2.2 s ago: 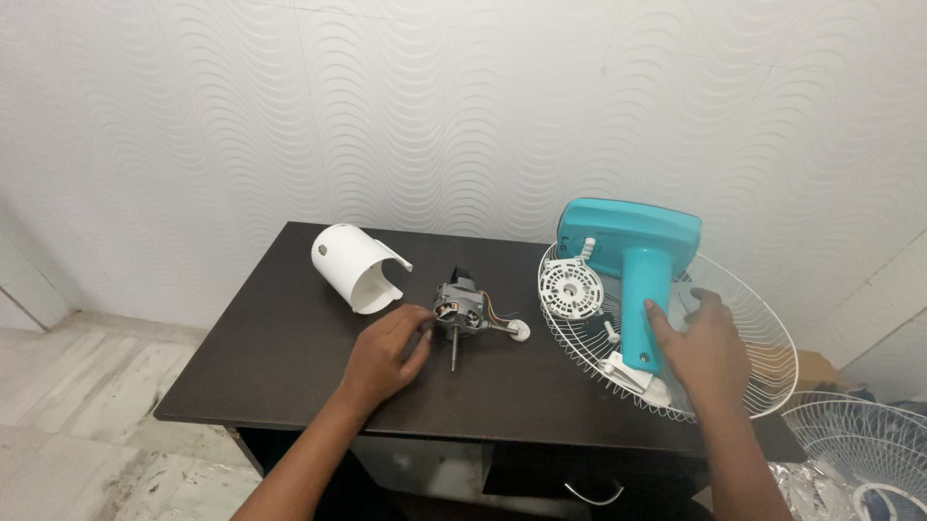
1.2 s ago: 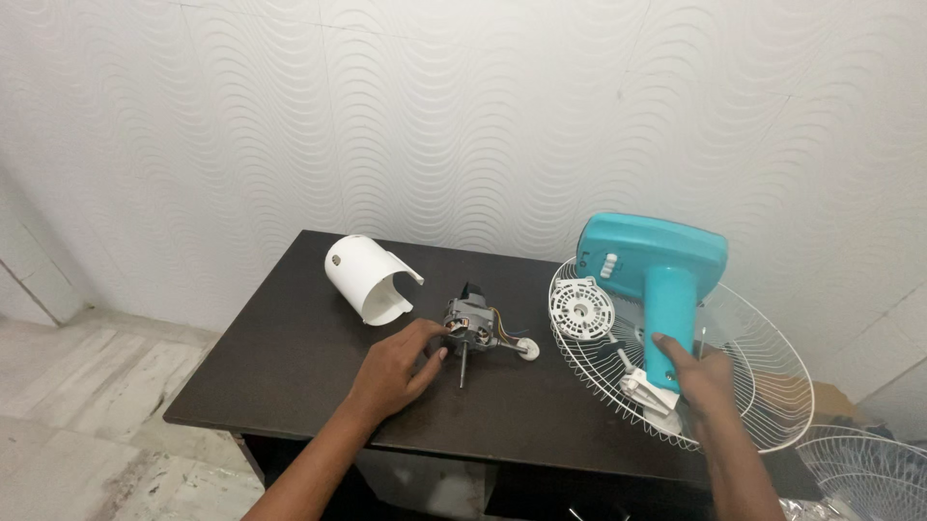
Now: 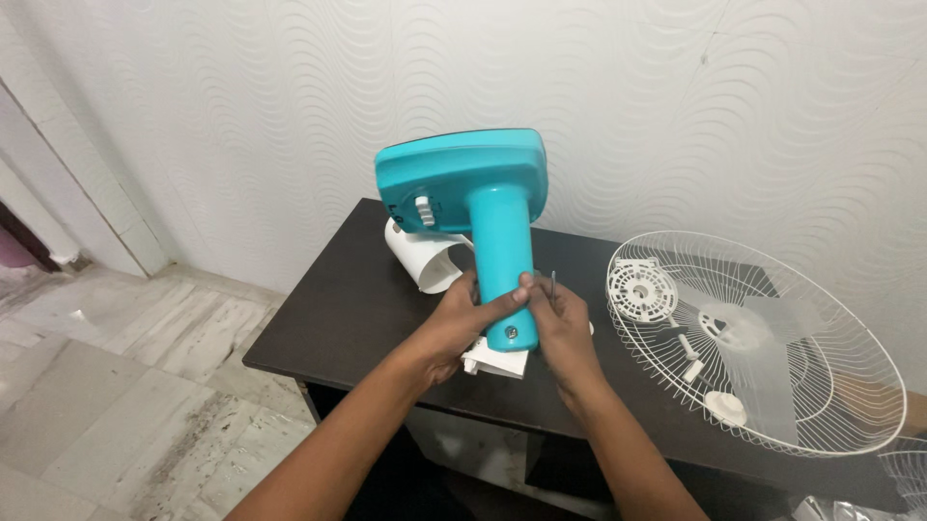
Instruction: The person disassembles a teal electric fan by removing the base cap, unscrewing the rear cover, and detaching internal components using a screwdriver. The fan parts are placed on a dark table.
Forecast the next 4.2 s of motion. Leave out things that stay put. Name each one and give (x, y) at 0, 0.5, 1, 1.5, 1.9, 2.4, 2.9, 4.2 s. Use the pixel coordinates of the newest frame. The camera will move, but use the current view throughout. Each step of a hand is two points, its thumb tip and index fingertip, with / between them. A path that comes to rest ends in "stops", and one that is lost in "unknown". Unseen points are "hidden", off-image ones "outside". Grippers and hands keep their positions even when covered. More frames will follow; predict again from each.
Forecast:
teal fan base with stand: (490, 210) (449, 197) (442, 199) (449, 201) (462, 208) (465, 207) (403, 189) (405, 204)
grey metal fan motor: (527, 294) (526, 294) (516, 289) (673, 258) (860, 362) (830, 369) hidden (832, 382)
white cylindrical motor cover: (424, 256) (424, 256) (424, 256) (424, 256) (424, 256) (424, 256) (424, 256) (610, 211)
white plastic neck bracket: (495, 360) (435, 360) (414, 375) (415, 386) (423, 388) (415, 395) (373, 379) (413, 362)
yellow-handled screwdriver: (553, 287) hidden hidden hidden hidden hidden hidden (658, 271)
metal pivot bolt: (511, 333) (450, 327) (428, 341) (425, 351) (435, 354) (429, 359) (380, 343) (411, 332)
left hand: (525, 293)/(508, 275) (477, 289)/(469, 261) (458, 309)/(454, 267) (461, 319)/(460, 276) (470, 322)/(464, 284) (467, 330)/(465, 287) (415, 308)/(411, 267) (433, 297)/(422, 265)
right hand: (528, 282)/(512, 297) (516, 327)/(545, 257) (495, 318)/(525, 265) (634, 292)/(687, 240) (812, 389)/(894, 351) (789, 396)/(866, 352) (756, 324)/(802, 307) (675, 235)/(643, 211)

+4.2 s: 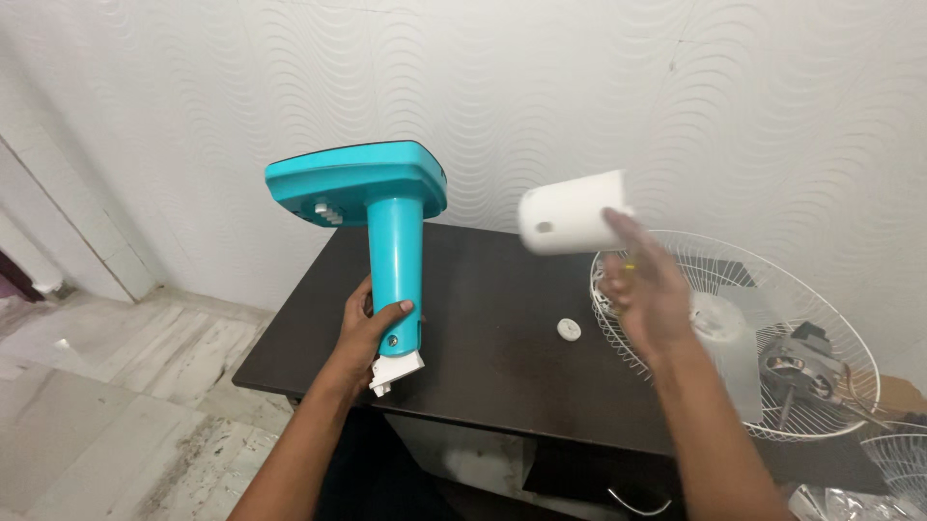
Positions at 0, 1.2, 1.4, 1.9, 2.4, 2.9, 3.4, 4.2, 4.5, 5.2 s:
teal fan base with stand: (384, 214) (453, 241) (450, 243) (429, 245) (405, 260) (414, 260) (417, 259) (407, 267) stops
white cylindrical motor cover: (575, 213) (694, 270) (674, 257) stops
white plastic neck bracket: (395, 369) (474, 367) (481, 365) (508, 350) (527, 325) (537, 322) (538, 301) (532, 313) stops
yellow-handled screwdriver: (629, 269) (570, 354) (561, 367) (537, 348) (547, 344) (555, 341) (556, 335) (550, 351) (542, 346) (539, 344)
metal pivot bolt: (392, 340) (474, 339) (480, 338) (490, 334) (508, 324) hidden hidden hidden hidden hidden
left hand: (413, 304)/(403, 273) (486, 309)/(468, 292) (491, 309)/(472, 290) (493, 311)/(457, 285) (489, 312)/(436, 276) (507, 349)/(522, 307) (507, 294)/(520, 274) (499, 309)/(514, 290) stops
right hand: (642, 234)/(612, 213) (694, 304)/(674, 290) (519, 359)/(537, 325) (510, 375)/(536, 312) (532, 340)/(540, 330) (541, 335)/(548, 328) (558, 343)/(564, 317) (539, 344)/(541, 333) (530, 346)/(529, 329) (528, 340)/(538, 333)

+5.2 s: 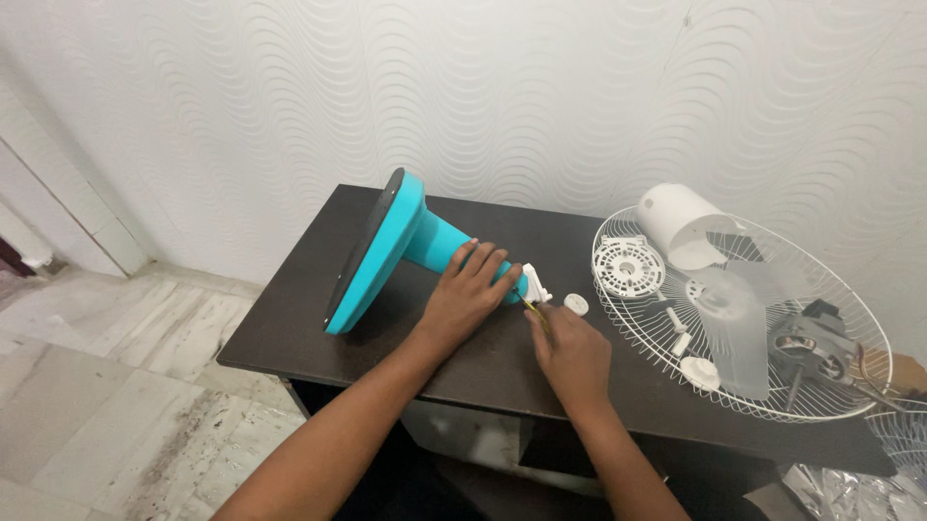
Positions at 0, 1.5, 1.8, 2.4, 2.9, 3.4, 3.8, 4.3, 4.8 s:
teal fan base with stand: (401, 246) (404, 244) (404, 245) (406, 242) (405, 243) (404, 244) (402, 244) (375, 240) (382, 235)
white plastic neck bracket: (535, 285) (535, 284) (535, 285) (538, 286) (539, 287) (536, 287) (534, 287) (525, 258) (515, 261)
yellow-handled screwdriver: (540, 318) (539, 305) (541, 303) (539, 304) (545, 308) (540, 308) (560, 309) (579, 283) (523, 315)
left hand: (500, 285)/(514, 263) (500, 288)/(522, 263) (500, 288)/(522, 264) (499, 288)/(524, 264) (501, 290)/(524, 265) (499, 290)/(522, 266) (500, 289)/(522, 264) (487, 266)/(506, 235) (480, 268)/(498, 238)
right hand: (529, 314)/(539, 307) (544, 310)/(546, 300) (542, 310)/(551, 304) (549, 313)/(554, 293) (546, 318)/(554, 299) (551, 305)/(552, 298) (564, 311)/(565, 300) (581, 299)/(595, 279) (519, 309)/(525, 289)

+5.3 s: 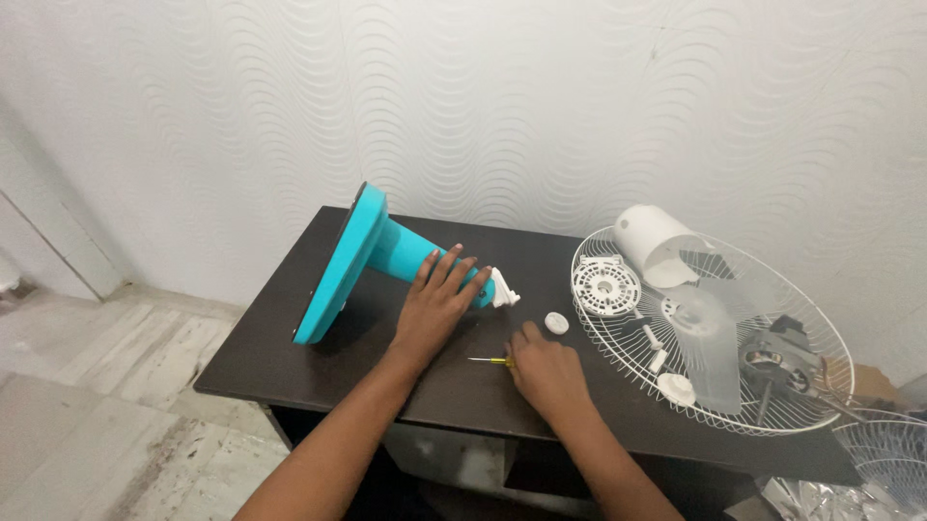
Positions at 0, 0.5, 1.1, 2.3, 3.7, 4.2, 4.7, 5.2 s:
teal fan base with stand: (369, 256) (381, 254) (380, 254) (402, 248) (386, 253) (387, 251) (394, 249) (400, 255)
white plastic neck bracket: (503, 289) (509, 303) (510, 302) (521, 331) (515, 304) (513, 303) (519, 321) (527, 330)
yellow-handled screwdriver: (501, 360) (619, 278) (625, 285) (544, 332) (517, 333) (519, 332) (520, 316) (521, 301)
left hand: (464, 293)/(487, 266) (471, 302)/(492, 278) (470, 303)/(491, 279) (495, 322)/(516, 291) (476, 306)/(498, 282) (479, 308)/(500, 280) (489, 330)/(505, 287) (503, 335)/(505, 293)
right hand: (506, 349)/(520, 350) (609, 278)/(619, 281) (614, 293)/(627, 290) (523, 330)/(532, 328) (510, 337)/(517, 323) (507, 327)/(515, 322) (512, 309)/(541, 314) (512, 279)/(551, 289)

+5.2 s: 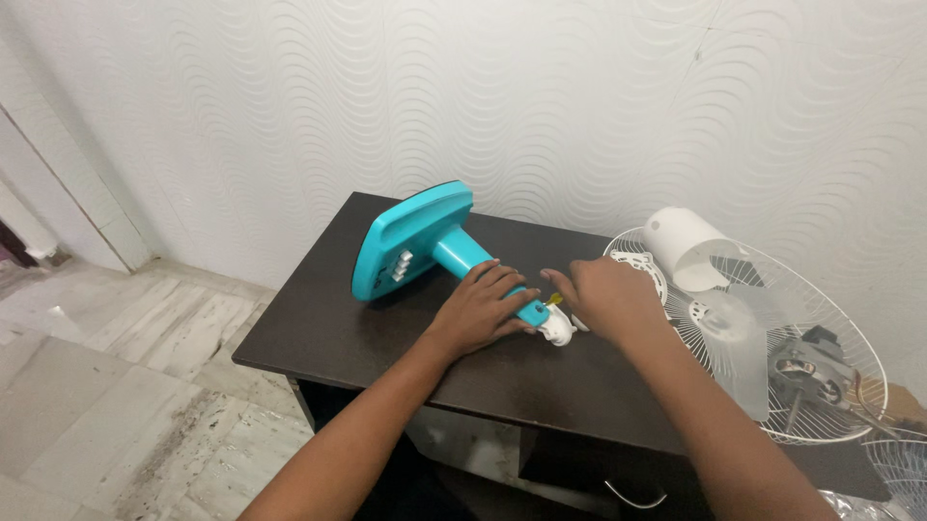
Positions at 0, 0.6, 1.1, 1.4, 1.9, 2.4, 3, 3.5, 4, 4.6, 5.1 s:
yellow-handled screwdriver: (555, 300) (557, 299) (555, 295) (563, 294) (568, 272) (577, 281) (578, 286) (583, 294) hidden hidden hidden
left hand: (533, 332)/(538, 291) (521, 334)/(534, 301) (516, 341)/(535, 304) (523, 339)/(539, 301) (526, 337)/(533, 301) (522, 338)/(529, 302) (524, 343)/(527, 308) (523, 342)/(526, 310) (532, 336)/(529, 307) (524, 324)/(528, 292) (507, 296)/(519, 273)
right hand: (547, 277)/(585, 289) (557, 277)/(569, 279) (561, 281)/(553, 261) (562, 266)/(564, 241) (568, 265)/(572, 249) (589, 271)/(596, 241) (597, 268)/(587, 241) (554, 297)/(547, 285) (537, 314)/(546, 310) (528, 332)/(541, 291) (541, 331)/(548, 300)

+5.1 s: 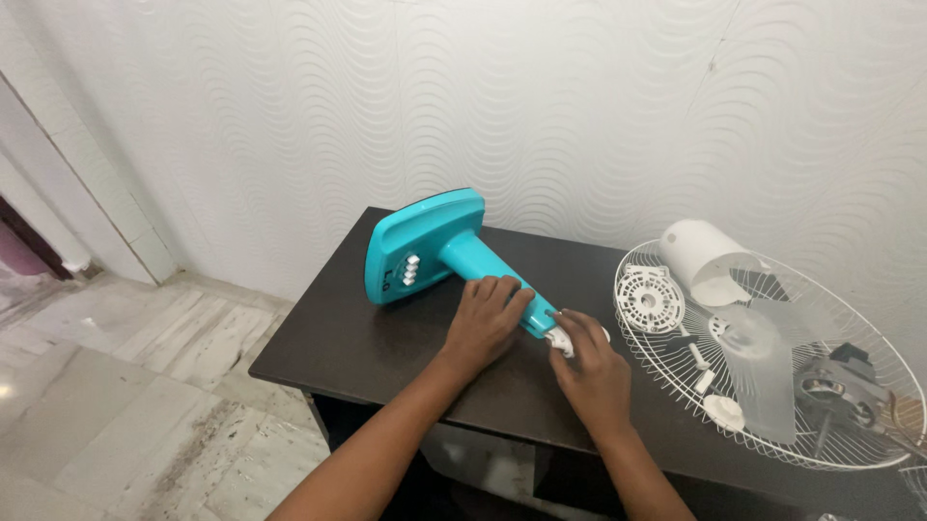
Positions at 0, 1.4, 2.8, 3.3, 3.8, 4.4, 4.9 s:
white plastic neck bracket: (561, 340) (554, 345) (554, 349) (555, 349) (555, 345) (577, 358) (739, 336)
left hand: (518, 315)/(529, 292) (523, 312)/(533, 314) (526, 319)/(531, 318) (527, 319)/(531, 319) (526, 316)/(534, 316) (526, 315)/(536, 317) (529, 312)/(524, 319)
right hand: (553, 351)/(559, 320) (547, 353)/(554, 321) (627, 292)/(637, 287) (678, 316)/(675, 309) (597, 326)/(616, 305) (581, 385)/(580, 332) (731, 352)/(756, 323)

